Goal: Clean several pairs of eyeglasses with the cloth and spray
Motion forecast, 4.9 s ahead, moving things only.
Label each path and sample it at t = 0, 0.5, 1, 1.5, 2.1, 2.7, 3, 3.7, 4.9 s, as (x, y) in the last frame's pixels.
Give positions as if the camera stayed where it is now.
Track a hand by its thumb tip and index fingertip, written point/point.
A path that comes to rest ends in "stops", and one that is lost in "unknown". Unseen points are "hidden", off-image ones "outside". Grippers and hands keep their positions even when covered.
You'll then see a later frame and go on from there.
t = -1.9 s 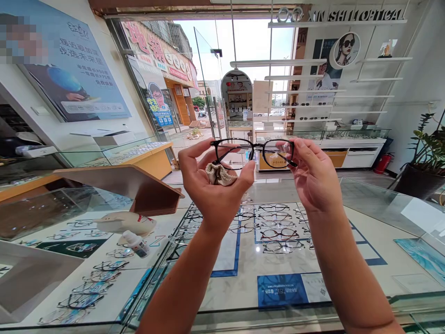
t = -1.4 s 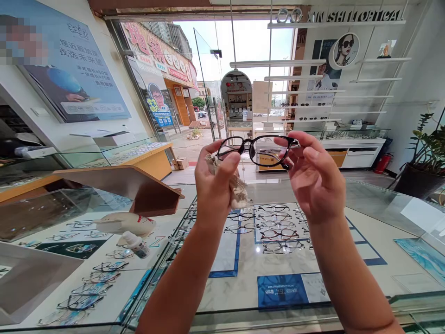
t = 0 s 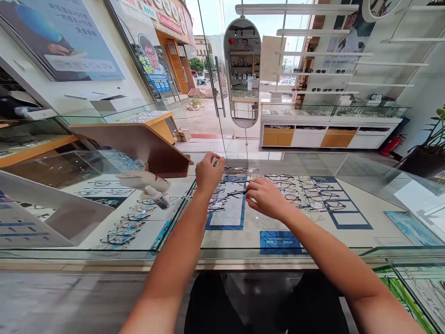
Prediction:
black thick-framed eyeglasses: (240, 194) (244, 196) (248, 198) (253, 199) stops
round thin-rimmed eyeglasses: hidden hidden hidden hidden (255, 166) (258, 168) (260, 166) (264, 171) (251, 160)
beige cleaning cloth: (216, 161) (241, 181) (244, 185) (245, 188) (244, 183) (247, 186) (249, 187) (252, 182) (243, 175)
left hand: (223, 159)/(221, 161) (246, 184)/(244, 186) (246, 190)/(248, 190) (249, 192)/(248, 194) (255, 167)/(250, 170) (261, 174)/(257, 172) (264, 179)/(260, 171) (268, 184)/(264, 176) (260, 175)/(254, 167)
right hand: (246, 199)/(248, 202) (246, 205)/(249, 206) (247, 205)/(248, 207) (265, 170)/(279, 182) (260, 171)/(267, 181) (261, 171)/(264, 176) (263, 170)/(265, 175) (275, 161)/(288, 156) (266, 173)/(262, 170)

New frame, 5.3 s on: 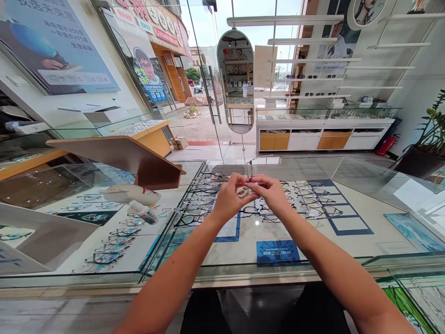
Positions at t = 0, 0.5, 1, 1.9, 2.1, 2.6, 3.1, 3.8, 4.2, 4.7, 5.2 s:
round thin-rimmed eyeglasses: (250, 176) (260, 172) (259, 177) (273, 166) (274, 165) (271, 169) (271, 169) (252, 195) (263, 175) (262, 175) (260, 178)
beige cleaning cloth: (243, 192) (237, 187) (240, 185) (255, 187) (256, 186) (255, 189) (251, 186) (243, 206) (243, 206) (245, 204) (247, 206)
left hand: (259, 196)/(243, 185) (235, 183)/(232, 173) (241, 177)/(241, 172) (252, 184)/(251, 176) (254, 187)/(254, 176) (254, 182)/(252, 177) (244, 174)/(245, 176) (253, 189)/(250, 194) (254, 189)/(247, 186) stops
right hand: (248, 185)/(248, 183) (261, 175)/(263, 176) (264, 182)/(260, 182) (276, 167)/(274, 168) (277, 166)/(276, 168) (275, 172)/(273, 173) (275, 173)/(275, 172) (257, 201)/(257, 198) (269, 180)/(267, 180) (266, 175)/(263, 178) (265, 180)/(263, 181)

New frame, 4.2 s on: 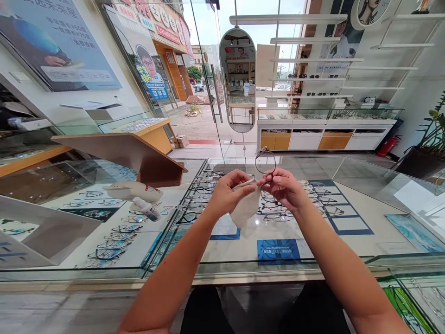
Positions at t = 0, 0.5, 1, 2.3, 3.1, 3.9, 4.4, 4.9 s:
round thin-rimmed eyeglasses: (266, 173) (265, 173) (263, 177) (265, 174) (274, 166) (264, 175) stops
beige cleaning cloth: (245, 204) (248, 202) (250, 203) (251, 201) (247, 185) (203, 209) (199, 211) (199, 211)
small white spray bottle: (146, 209) (146, 209) (146, 209) (146, 209) (146, 209) (146, 209) (138, 207) (162, 191)
left hand: (256, 187)/(249, 184) (253, 182)/(249, 182) (255, 185)/(250, 186) (256, 189)/(251, 183) (240, 170)/(231, 172) (196, 196)/(191, 186) (154, 203)/(128, 199) (179, 187)/(172, 185)
right hand: (272, 178)/(270, 178) (270, 174)/(266, 176) (268, 178)/(266, 179) (269, 174)/(267, 177) (278, 165)/(275, 166) (267, 174)/(266, 175) stops

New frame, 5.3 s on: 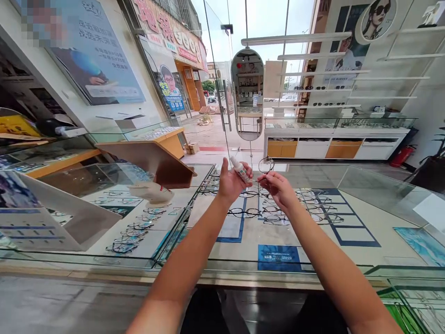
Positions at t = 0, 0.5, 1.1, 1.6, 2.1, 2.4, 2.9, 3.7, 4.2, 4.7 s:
round thin-rimmed eyeglasses: (266, 175) (255, 182) (266, 175) (270, 175) (268, 177) (268, 177) (268, 176) (266, 176) (275, 171) (269, 174)
beige cleaning cloth: (201, 211) (201, 211) (201, 211) (201, 211) (201, 211) (201, 211) (201, 211) (217, 202) (257, 188) (260, 193)
small white spray bottle: (241, 171) (243, 179) (250, 183) (163, 196) (134, 217) stops
left hand: (227, 156)/(244, 170) (248, 175)/(245, 181) (255, 178)/(253, 186) (176, 196)/(169, 196) (146, 216)/(135, 214) (170, 205)/(170, 206) (200, 197)/(193, 200) (214, 191)/(205, 189) (253, 176)/(245, 177) (261, 184)/(253, 188)
right hand: (266, 176)/(267, 179) (255, 183)/(258, 187) (266, 174)/(267, 178) (272, 171)/(269, 174) (271, 174)/(269, 176) (270, 174)/(267, 177) (270, 174)/(268, 176) (269, 174)/(267, 177) (275, 169)/(275, 172) (267, 174)/(269, 177)

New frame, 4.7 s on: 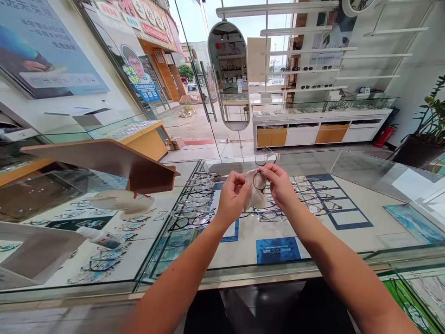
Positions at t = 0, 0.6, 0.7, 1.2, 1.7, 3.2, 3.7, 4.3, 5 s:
round thin-rimmed eyeglasses: (262, 169) (257, 171) (256, 172) (256, 173) (253, 175) (253, 173) (260, 168) (246, 187) (250, 184)
beige cleaning cloth: (253, 192) (255, 200) (257, 199) (258, 192) (254, 194) (252, 191) (249, 190) (238, 188) (242, 185)
left hand: (253, 181)/(245, 186) (260, 184)/(251, 180) (261, 185)/(259, 183) (264, 190)/(265, 182) (255, 181)/(257, 180) (257, 183)/(257, 180) (243, 171)/(252, 177) (233, 168)/(241, 178) (252, 184)/(248, 176)
right hand: (260, 168)/(262, 172) (258, 172)/(260, 175) (258, 172)/(261, 176) (258, 173)/(261, 178) (253, 177)/(256, 181) (254, 174)/(254, 178) (263, 167)/(262, 171) (245, 186)/(250, 190) (250, 181)/(252, 186)

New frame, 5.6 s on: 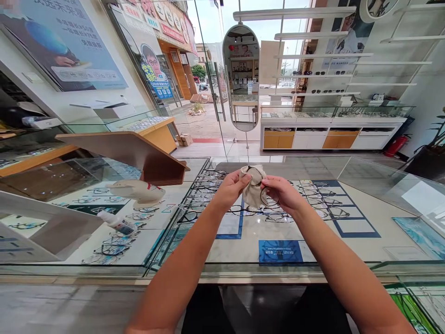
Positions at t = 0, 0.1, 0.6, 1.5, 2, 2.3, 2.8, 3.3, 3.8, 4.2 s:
round thin-rimmed eyeglasses: (260, 185) (259, 185) (256, 188) (256, 186) (263, 178) (262, 183) (266, 180) (265, 174) stops
beige cleaning cloth: (253, 187) (252, 185) (248, 192) (253, 188) (253, 182) (252, 189) (255, 186) (251, 197) stops
left hand: (254, 176)/(256, 177) (258, 181)/(257, 173) (250, 170)/(251, 181) (249, 171)/(254, 176) (241, 167)/(249, 171) (248, 170)/(247, 173) (247, 169)/(244, 175) (256, 176)/(252, 181) (258, 177)/(254, 176) (259, 178)/(259, 175)
right hand: (260, 181)/(260, 188) (260, 180)/(260, 186) (256, 187)/(255, 191) (257, 182)/(256, 187) (265, 174)/(265, 179) (263, 178)/(264, 185) (268, 176)/(266, 181) (271, 170)/(266, 176) stops

